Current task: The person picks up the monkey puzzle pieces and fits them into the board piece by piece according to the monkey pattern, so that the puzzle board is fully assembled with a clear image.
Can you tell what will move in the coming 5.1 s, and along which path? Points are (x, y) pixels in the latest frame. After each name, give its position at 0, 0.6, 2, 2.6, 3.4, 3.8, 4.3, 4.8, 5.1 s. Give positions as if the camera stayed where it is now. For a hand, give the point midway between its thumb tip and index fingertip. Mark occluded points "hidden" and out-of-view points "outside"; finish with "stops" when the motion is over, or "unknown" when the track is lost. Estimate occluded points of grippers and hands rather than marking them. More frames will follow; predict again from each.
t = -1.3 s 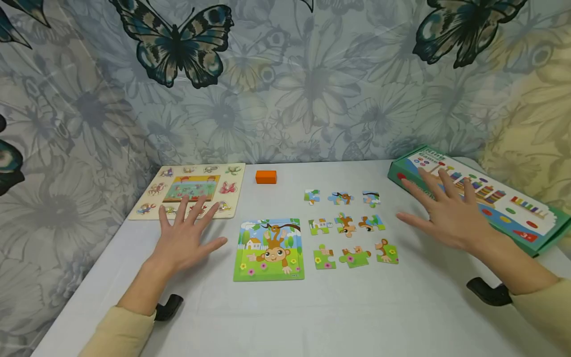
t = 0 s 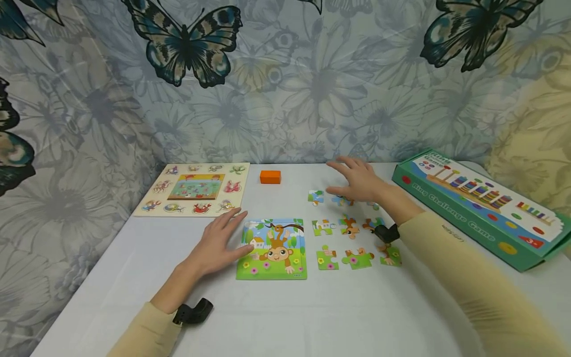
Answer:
sky and leaves corner puzzle piece: (316, 196) (316, 196) (313, 193) (279, 221) (262, 228) stops
right hand: (336, 176) (323, 189) (321, 187) (286, 214) (275, 233) (272, 232) (267, 231) stops

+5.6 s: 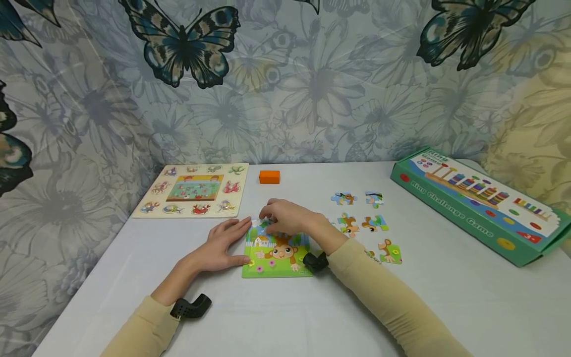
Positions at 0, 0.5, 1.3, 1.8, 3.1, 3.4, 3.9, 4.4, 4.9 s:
branch and monkey tail puzzle piece: (344, 198) (344, 198) (342, 197) (345, 196) (330, 197) (312, 204) (286, 219) (281, 225) (277, 226)
right hand: (269, 227) (295, 212) (341, 196) (353, 199) (343, 195) (325, 201) (300, 215) (291, 220) (289, 224)

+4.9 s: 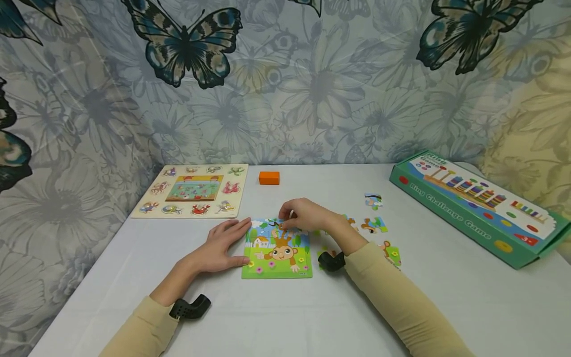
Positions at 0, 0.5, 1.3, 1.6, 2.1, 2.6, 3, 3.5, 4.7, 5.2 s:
right hand: (289, 225) (288, 231) (286, 232) (286, 232) (289, 226) (302, 208) (319, 201) (346, 195) (381, 197) (382, 200)

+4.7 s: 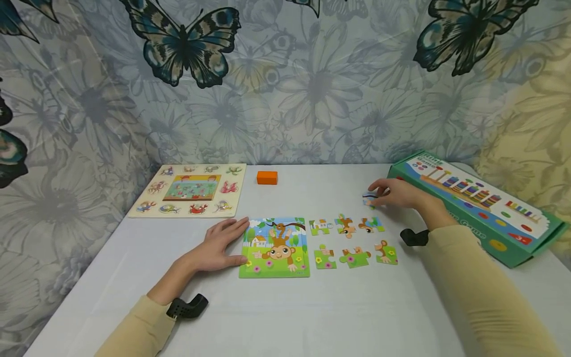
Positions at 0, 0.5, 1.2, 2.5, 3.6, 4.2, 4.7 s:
sky and branch corner puzzle piece: (370, 198) (370, 199) (370, 197) (319, 207) (294, 225) stops
right hand: (378, 197) (379, 199) (380, 194) (328, 205) (302, 222) (299, 231) (297, 232)

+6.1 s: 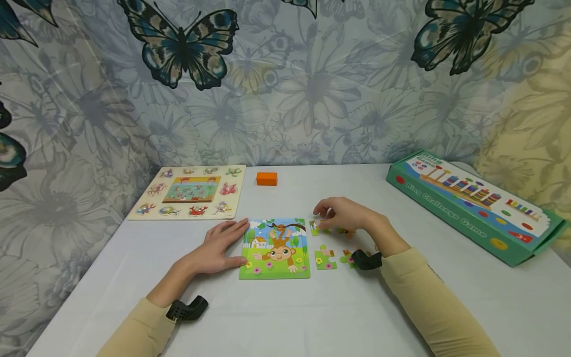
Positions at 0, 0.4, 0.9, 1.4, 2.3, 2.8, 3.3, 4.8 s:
house and fence puzzle piece: (319, 227) (319, 227) (319, 227) (319, 227) (312, 225) (295, 231) (270, 233) (256, 244)
right hand: (324, 222) (330, 228) (330, 228) (330, 223) (324, 219) (305, 225) (280, 227) (268, 250)

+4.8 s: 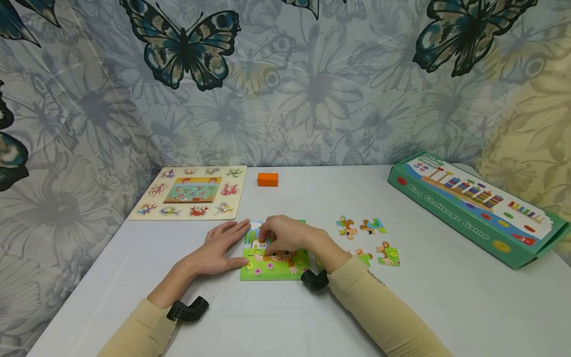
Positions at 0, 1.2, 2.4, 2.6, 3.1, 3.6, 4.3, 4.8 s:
right hand: (269, 251) (265, 247) (323, 226) (335, 227) (353, 224) (352, 228) (352, 226) (355, 220)

